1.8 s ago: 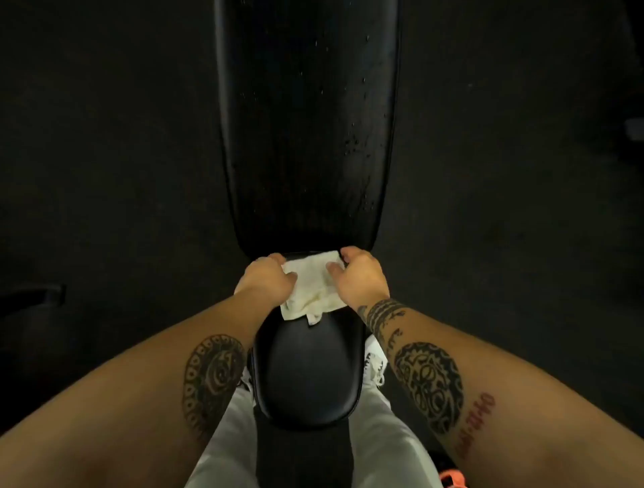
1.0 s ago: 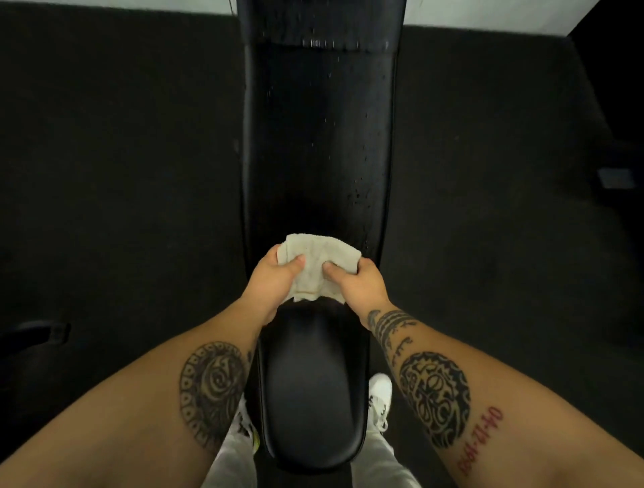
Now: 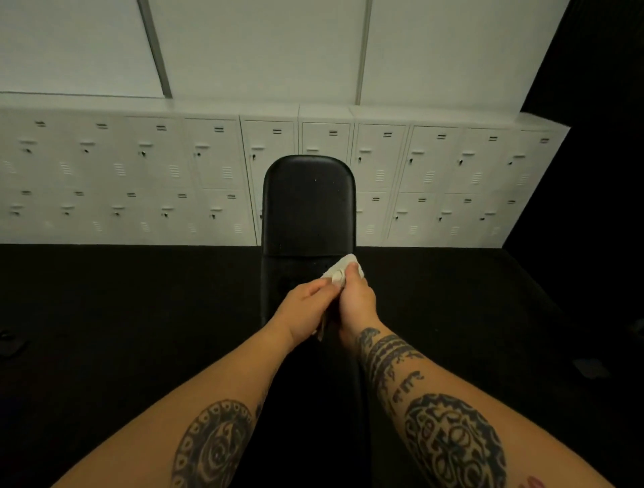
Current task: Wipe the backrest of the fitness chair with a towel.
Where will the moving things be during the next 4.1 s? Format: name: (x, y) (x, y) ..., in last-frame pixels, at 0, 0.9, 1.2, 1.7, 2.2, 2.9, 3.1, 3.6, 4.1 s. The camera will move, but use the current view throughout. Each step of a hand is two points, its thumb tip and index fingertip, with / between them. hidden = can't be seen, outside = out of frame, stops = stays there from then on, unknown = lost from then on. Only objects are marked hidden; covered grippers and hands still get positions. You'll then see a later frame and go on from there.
white towel: (342, 274) (336, 177) (335, 177) (336, 189) (319, 169) (313, 169) (326, 176) (337, 170) (345, 180)
left hand: (338, 278)/(351, 284) (285, 179)/(286, 179) (275, 181)/(268, 171) (275, 192)/(264, 176) (277, 192)/(271, 174) (279, 191)/(272, 173) (279, 192)/(274, 174) (318, 186)/(312, 156) (319, 186)/(315, 154)
right hand: (349, 263)/(338, 273) (341, 159)/(352, 155) (327, 164)/(342, 154) (314, 186)/(329, 166) (292, 171)/(288, 153) (289, 165)/(290, 145) (305, 175)/(308, 151) (333, 159)/(343, 163) (343, 169)/(351, 170)

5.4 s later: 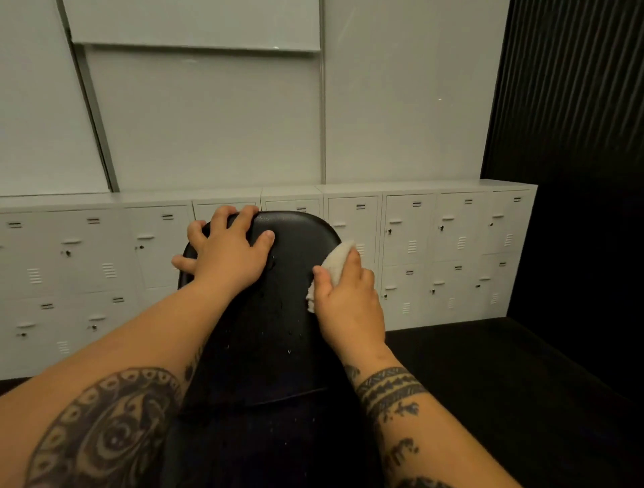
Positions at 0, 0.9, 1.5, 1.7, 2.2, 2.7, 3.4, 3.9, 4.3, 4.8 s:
white towel: (331, 272) (325, 251) (340, 295) (324, 255) (330, 279) (337, 320) (227, 279) (198, 263) (258, 240) (210, 245)
left hand: (268, 228)/(255, 207) (286, 261)/(256, 206) (286, 260)/(255, 206) (286, 260)/(255, 206) (287, 260)/(255, 204) (264, 236)/(225, 192) (196, 250)/(221, 257) (236, 253)/(223, 229) (297, 245)/(296, 215) (235, 251)/(224, 215)
right hand: (320, 266)/(356, 244) (323, 241)/(336, 219) (337, 290)/(350, 278) (313, 264)/(335, 227) (320, 277)/(346, 242) (318, 336)/(303, 305) (268, 262)/(264, 237) (334, 271)/(354, 256) (342, 276)/(355, 255) (341, 276)/(355, 257)

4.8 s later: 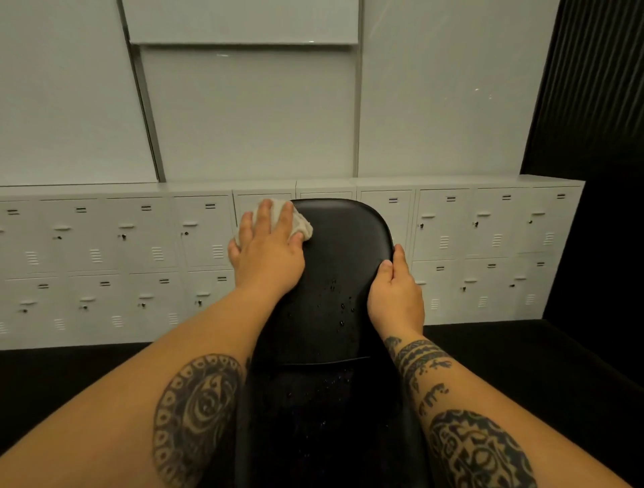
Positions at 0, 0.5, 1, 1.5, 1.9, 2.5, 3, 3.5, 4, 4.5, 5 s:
white towel: (274, 227) (292, 254) (275, 226) (281, 278) (270, 252) (298, 282) (357, 226) (336, 296) (347, 314) (331, 316) (313, 296)
left hand: (295, 233)/(285, 201) (323, 274)/(329, 243) (293, 233)/(288, 208) (303, 301)/(311, 268) (306, 261)/(303, 230) (302, 281)/(310, 266) (317, 245)/(335, 215) (272, 271)/(250, 238) (268, 275)/(237, 249) (251, 277)/(237, 252) (242, 274)/(247, 266)
right hand: (390, 259)/(402, 243) (389, 259)/(401, 244) (392, 258)/(401, 244) (390, 259)/(400, 245) (392, 259)/(403, 245) (382, 263)/(400, 246) (357, 239)/(375, 206) (328, 313)/(323, 286) (342, 324)/(337, 303) (329, 325)/(320, 306) (314, 311)/(299, 294)

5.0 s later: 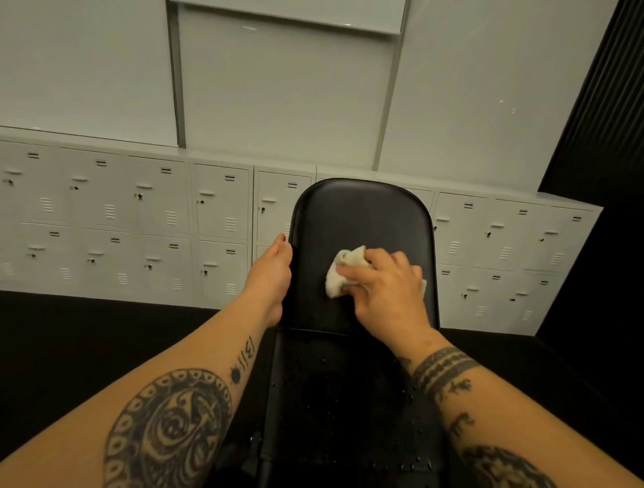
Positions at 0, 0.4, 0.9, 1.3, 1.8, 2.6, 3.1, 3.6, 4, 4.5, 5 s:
white towel: (352, 272) (326, 265) (306, 295) (397, 282) (432, 298) (437, 289) (410, 237) (384, 299) (319, 314) (396, 312) (445, 309)
left hand: (286, 241)/(288, 235) (286, 244)/(295, 235) (285, 262)/(289, 247) (302, 260)/(289, 228) (359, 280)/(361, 240) (362, 267)/(364, 235) (358, 267)/(359, 234) (326, 273)/(345, 232) (312, 258)/(345, 230) (321, 262)/(349, 230) (360, 278)/(353, 230)
right hand: (351, 286)/(340, 268) (319, 279)/(312, 261) (300, 304)/(286, 294) (383, 283)/(377, 267) (427, 305)/(413, 289) (433, 293)/(439, 277) (382, 248)/(378, 218) (371, 317)/(359, 294) (305, 323)/(304, 313) (392, 324)/(381, 321) (443, 328)/(429, 317)

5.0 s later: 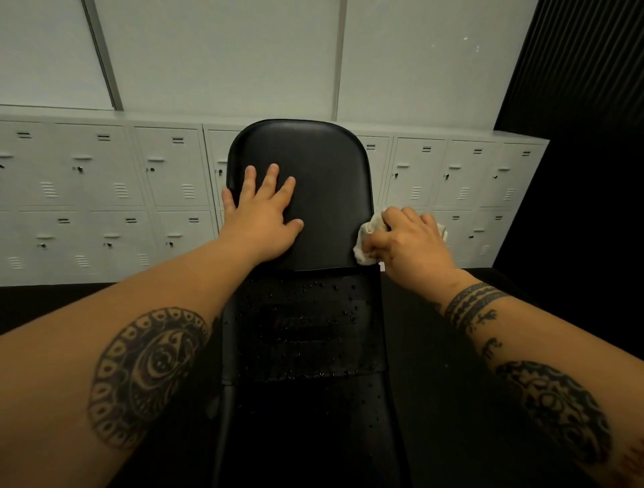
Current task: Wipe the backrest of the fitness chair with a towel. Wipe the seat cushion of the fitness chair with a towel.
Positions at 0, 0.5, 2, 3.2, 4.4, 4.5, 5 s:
white towel: (380, 237) (346, 204) (288, 156) (291, 141) (285, 251) (318, 240) (404, 273)
left hand: (300, 218)/(289, 171) (300, 216)/(289, 176) (305, 126)/(318, 153) (326, 146)/(319, 115) (285, 215)/(287, 196) (306, 233)/(321, 215) (275, 241)/(275, 217)
right hand: (380, 254)/(367, 246) (338, 216)/(339, 200) (302, 128)/(279, 137) (355, 181)/(377, 163) (300, 221)/(305, 207) (303, 216)/(314, 194) (400, 271)/(417, 245)

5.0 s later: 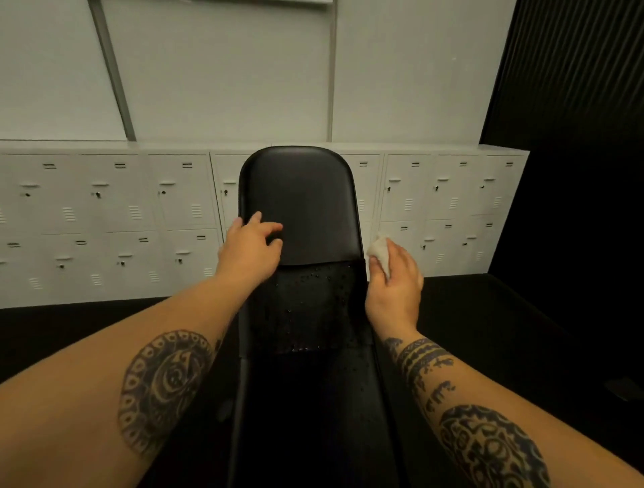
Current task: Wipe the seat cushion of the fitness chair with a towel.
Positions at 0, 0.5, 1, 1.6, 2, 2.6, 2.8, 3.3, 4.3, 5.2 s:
white towel: (379, 259) (346, 264) (352, 296) (353, 309) (346, 267) (353, 310) (353, 314) (357, 272) (356, 301) (353, 278)
left hand: (279, 239)/(278, 222) (300, 257)/(286, 215) stops
right hand: (376, 257)/(389, 237) (339, 274)/(350, 248) (343, 311)/(358, 280) (341, 326)/(345, 292) (340, 279)/(346, 251) (347, 320)/(350, 292) (344, 332)/(344, 300) (352, 274)/(372, 255) (356, 315)/(357, 280) (331, 284)/(323, 263)

